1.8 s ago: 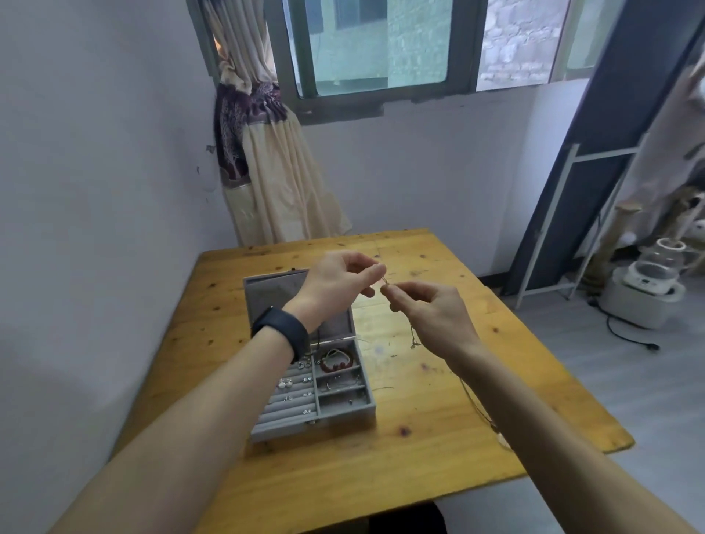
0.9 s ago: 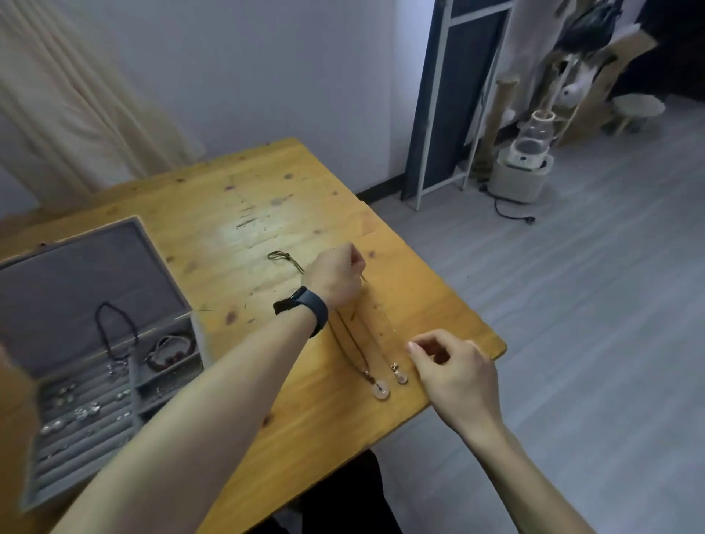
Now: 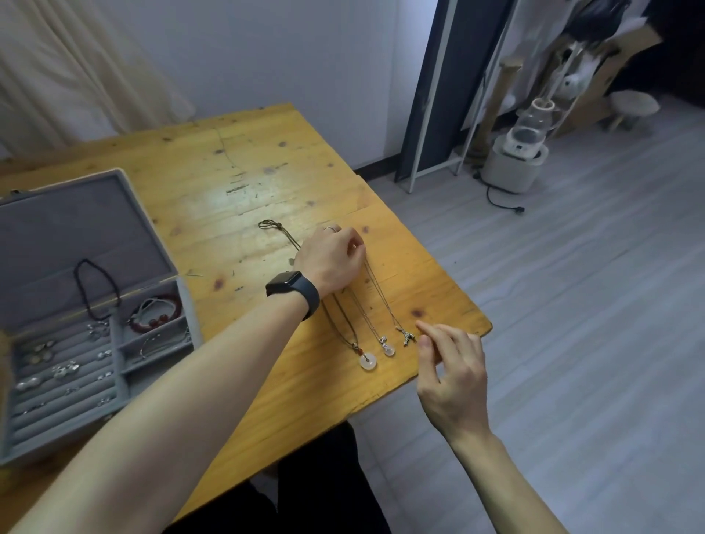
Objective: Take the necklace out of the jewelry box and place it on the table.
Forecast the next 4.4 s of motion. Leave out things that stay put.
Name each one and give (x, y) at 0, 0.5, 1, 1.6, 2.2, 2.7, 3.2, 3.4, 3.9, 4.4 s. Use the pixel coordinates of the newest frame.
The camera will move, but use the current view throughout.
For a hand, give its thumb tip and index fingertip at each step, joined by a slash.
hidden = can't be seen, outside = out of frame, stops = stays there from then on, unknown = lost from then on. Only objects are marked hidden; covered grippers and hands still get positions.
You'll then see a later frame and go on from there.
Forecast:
dark red cord necklace: (97, 288) (97, 288) (97, 288) (86, 302) outside outside (125, 319) (159, 282) (217, 269) (295, 311)
left hand: (362, 242)/(360, 243) (231, 295)/(240, 277) outside (4, 346)/outside outside outside (81, 256)/(89, 262) (126, 216)/(130, 227) (144, 118)/(161, 141) (266, 223)/(261, 234)
right hand: (424, 339)/(418, 324) (276, 325)/(275, 297) (110, 302)/(116, 271) (68, 282)/(65, 267) outside outside (153, 294)/(123, 300) (181, 311)/(160, 318) (269, 373)/(281, 376) (323, 400)/(324, 395)

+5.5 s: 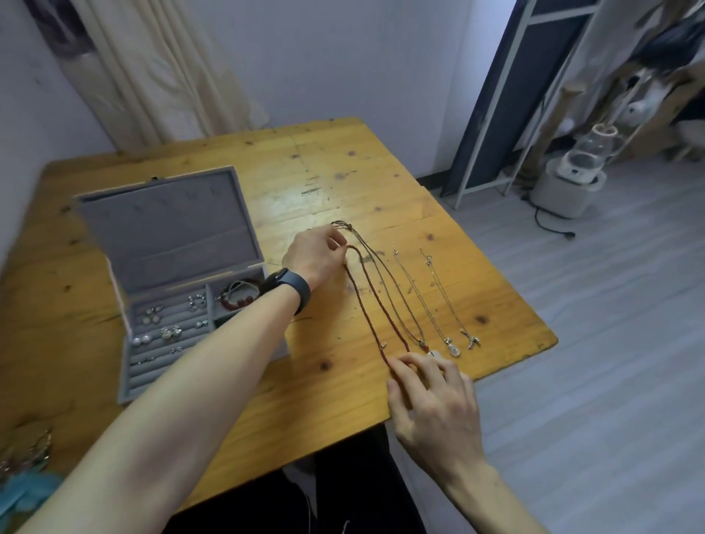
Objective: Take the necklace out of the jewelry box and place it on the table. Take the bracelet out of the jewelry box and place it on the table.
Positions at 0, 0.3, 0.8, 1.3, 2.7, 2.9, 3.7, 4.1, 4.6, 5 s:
dark red cord necklace: (373, 309) (338, 304) stops
red bead bracelet: (239, 296) (239, 296) (239, 296) hidden (245, 283) (291, 303) (306, 320) stops
pale green cord bracelet with red beads: (240, 291) (240, 291) (240, 291) (224, 298) (324, 304) (344, 316) (339, 302) (337, 317) stops
left hand: (345, 244)/(345, 241) (310, 261)/(316, 253) (172, 314)/(178, 300) (202, 315)/(208, 301) (238, 265)/(240, 265) (284, 278)/(288, 281) (292, 296)/(291, 294) (257, 300)/(258, 281) (223, 313)/(232, 303) (199, 316)/(213, 289)
right hand: (392, 386)/(392, 362) (372, 360)/(371, 338) (232, 297)/(236, 288) (218, 294)/(234, 293) (329, 290)/(329, 276) (344, 304)/(345, 290) (340, 284)/(334, 281) (335, 307)/(336, 296) (277, 313)/(272, 303) (215, 320)/(243, 319)

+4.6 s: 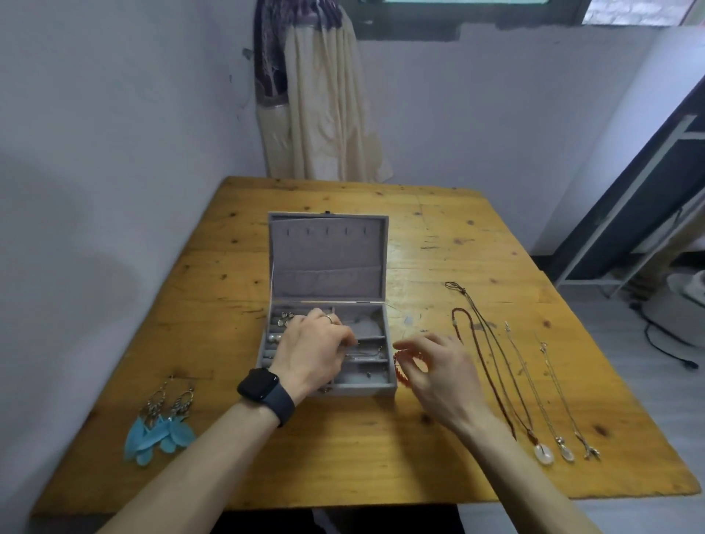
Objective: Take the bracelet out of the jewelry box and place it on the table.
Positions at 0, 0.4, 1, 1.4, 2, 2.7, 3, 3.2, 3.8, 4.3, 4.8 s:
silver bangle with charm: (363, 355) (372, 345) (386, 328) (442, 358) (449, 408) (452, 425) stops
thin silver chain bracelet: hidden hidden (357, 353) hidden hidden (400, 367) (435, 404) (420, 417) (404, 441) (406, 435) (410, 429)
left hand: (350, 337)/(357, 331) (329, 333)/(344, 313) (338, 333)/(345, 315) (361, 334)/(360, 335) (366, 341)/(359, 345) (414, 344)/(412, 346) (437, 381)/(432, 382) (430, 399)/(426, 400) (378, 393)/(376, 387) (382, 439)/(401, 427) (389, 431)/(395, 423)
right hand: (398, 352)/(394, 342) (338, 341)/(357, 347) (386, 309)/(377, 321) (448, 340)/(433, 350) (458, 394)/(451, 389) (461, 402)/(460, 388) (434, 395)/(424, 382) (434, 404)/(430, 407) (405, 402)/(405, 396) (419, 420)/(413, 405) (419, 423)/(418, 411)

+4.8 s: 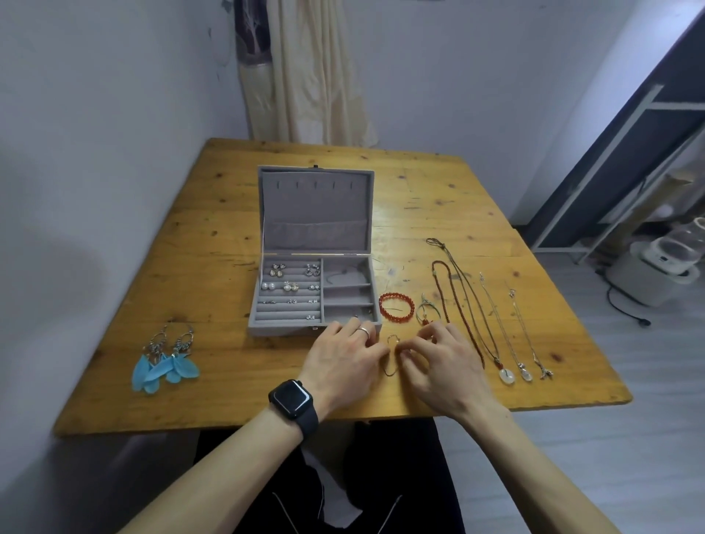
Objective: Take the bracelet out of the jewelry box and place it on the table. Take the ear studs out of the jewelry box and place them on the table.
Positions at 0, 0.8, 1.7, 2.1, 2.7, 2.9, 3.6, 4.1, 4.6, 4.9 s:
gold oval drop earring: (273, 270) hidden (273, 265) (265, 258) (276, 370) (274, 361) (273, 355) (278, 356) stops
gold oval drop earring: (280, 270) hidden (282, 265) (298, 264) (291, 384) (289, 367) (290, 355) stops
left hand: (374, 359)/(380, 355) (301, 298)/(310, 278) (273, 260)/(277, 257) (264, 251)/(268, 253) (274, 370)/(275, 368) (273, 355)/(273, 356) (269, 347)/(271, 341) (268, 350)/(269, 347) (276, 346)/(269, 349) (277, 342)/(269, 348)
right hand: (401, 352)/(400, 345) (348, 318)/(347, 301) (284, 261)/(284, 259) (299, 260)/(301, 259) (294, 385)/(295, 384) (290, 360)/(292, 358) (295, 355)/(297, 352) (289, 367)/(292, 358) stops

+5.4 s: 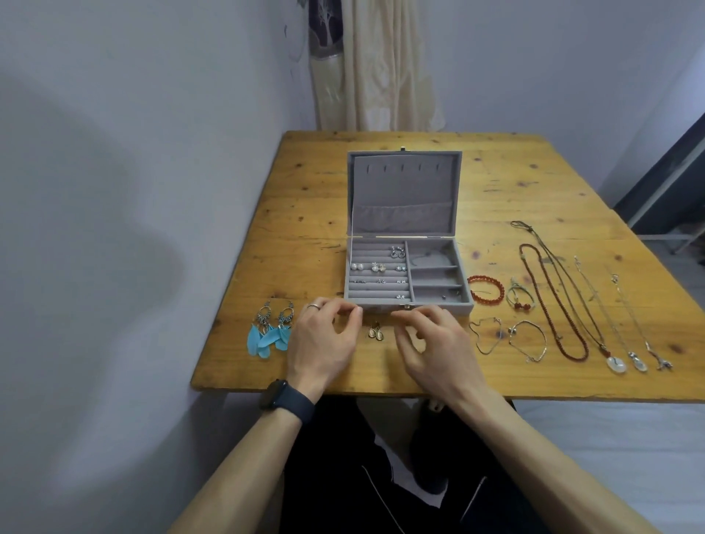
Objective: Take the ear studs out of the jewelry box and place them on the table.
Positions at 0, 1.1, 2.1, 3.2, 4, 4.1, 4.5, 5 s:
ornate silver earring: (393, 252) (396, 240) (412, 331) (408, 336) (412, 329) stops
ornate silver earring: (400, 252) (402, 242) (416, 332) stops
left hand: (359, 309)/(356, 311) (396, 233)/(390, 239) (415, 313)/(405, 314) (398, 341)/(400, 336) (405, 327)/(405, 317) (398, 325)/(401, 315) (354, 273)/(359, 262) (355, 254)/(355, 248)
right hand: (398, 329)/(394, 315) (402, 234)/(404, 238) (418, 322)/(420, 322) (424, 347)/(420, 331) (426, 344)/(424, 325) (426, 345)/(423, 324) (405, 284)/(404, 269) (358, 257)/(355, 253)

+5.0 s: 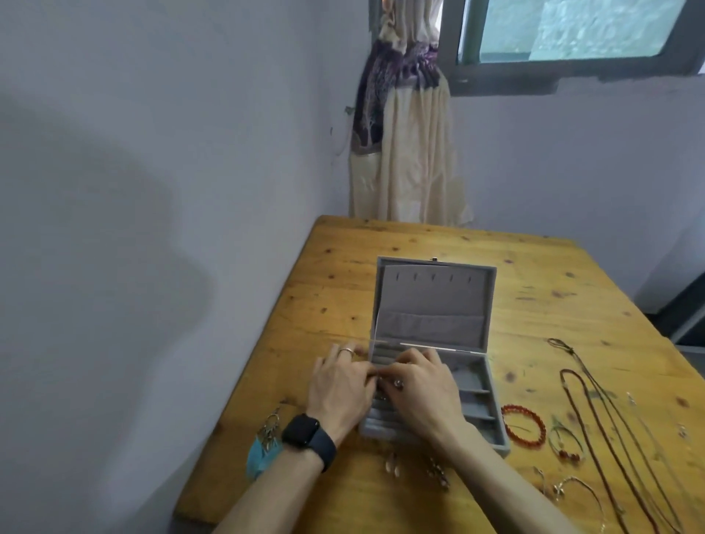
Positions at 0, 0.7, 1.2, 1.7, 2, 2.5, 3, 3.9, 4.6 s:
pearl ear stud: (373, 374) (377, 476) (379, 487) (381, 485) (384, 483) (397, 489) (397, 489) (397, 489) hidden
pearl ear stud: (383, 378) (407, 480) (386, 484) (388, 485) (393, 484) (400, 488) (403, 496) (403, 496) hidden
pearl cluster ear stud: (396, 384) (396, 384) (396, 384) (396, 384) (396, 384) (396, 384) (396, 384) (400, 381) (436, 489)
pearl cluster ear stud: (405, 386) (405, 386) (405, 386) (405, 386) (405, 386) (405, 386) (405, 386) (407, 384) (455, 500)
left hand: (377, 368)/(376, 359) (377, 471)/(378, 468) (379, 481)/(381, 469) (381, 484)/(381, 473) (381, 487)/(384, 465) (380, 489)/(384, 470) (380, 494)/(383, 472) (405, 373)/(398, 364) (442, 492)/(438, 472)
right hand: (379, 372)/(376, 365) (410, 492)/(403, 480) (382, 490)/(386, 485) (391, 499)/(390, 490) (396, 499)/(395, 491) (402, 507)/(399, 492) (408, 527)/(415, 499) (407, 377)/(403, 365) (458, 511)/(457, 501)

